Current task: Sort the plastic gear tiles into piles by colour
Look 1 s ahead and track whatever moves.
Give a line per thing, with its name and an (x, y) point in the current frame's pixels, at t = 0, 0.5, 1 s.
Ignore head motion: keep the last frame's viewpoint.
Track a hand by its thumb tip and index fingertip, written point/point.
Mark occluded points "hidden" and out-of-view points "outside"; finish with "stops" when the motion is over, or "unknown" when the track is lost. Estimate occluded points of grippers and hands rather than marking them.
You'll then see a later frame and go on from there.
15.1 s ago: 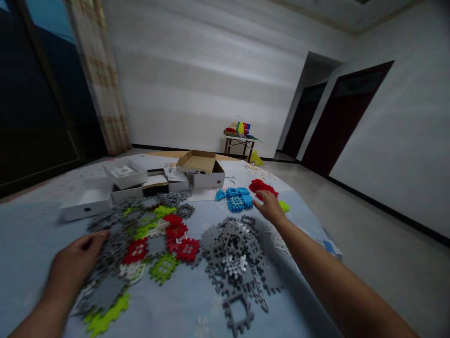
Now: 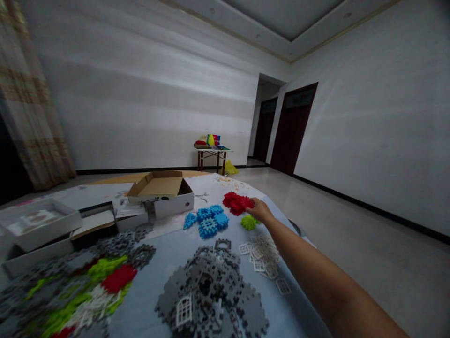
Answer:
right hand: (247, 209)/(247, 201) (244, 197)/(246, 191) (215, 213)/(212, 209)

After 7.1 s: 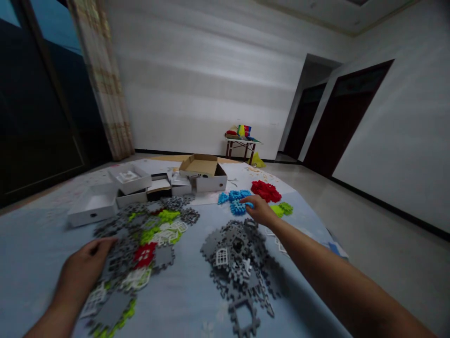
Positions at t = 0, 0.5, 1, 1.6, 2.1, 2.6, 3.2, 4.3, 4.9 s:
white arched window piece: (221, 256) (221, 256) (221, 256) (221, 256) (221, 256) (221, 256) (223, 255) hidden (210, 267)
solid grey square gear tile: (163, 257) (163, 257) (154, 285) (142, 317) stops
left hand: (110, 240)/(116, 241) (113, 240)/(119, 240) (115, 239)/(121, 239) (104, 242)/(112, 241) (105, 241)/(110, 243) (106, 240)/(109, 242) (111, 244)/(114, 244) (212, 264)/(214, 252) (209, 269)/(209, 263)
right hand: (248, 207)/(240, 203) (181, 237)/(171, 230) (173, 269)/(156, 267) (166, 282)/(161, 267) (210, 245)/(204, 231) (262, 224)/(260, 213) (223, 268)/(219, 251) (216, 268)/(209, 241) (210, 279)/(205, 264)

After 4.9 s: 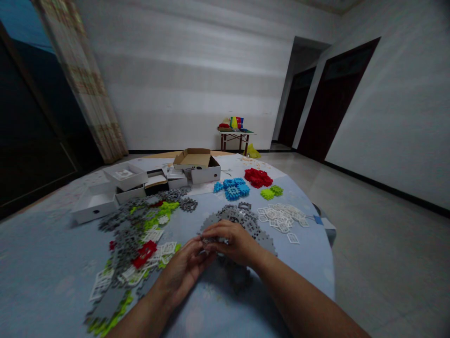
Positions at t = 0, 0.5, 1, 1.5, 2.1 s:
white arched window piece: (207, 242) (195, 237) (221, 203) hidden hidden
left hand: (205, 243)/(205, 238) (198, 235)/(196, 228) (224, 205)/(216, 200) (271, 187)/(262, 183) (121, 241)/(115, 238)
right hand: (206, 249)/(201, 239) (231, 218)/(228, 211) (196, 294)/(193, 289) (198, 281)/(195, 279) (207, 276)/(199, 275)

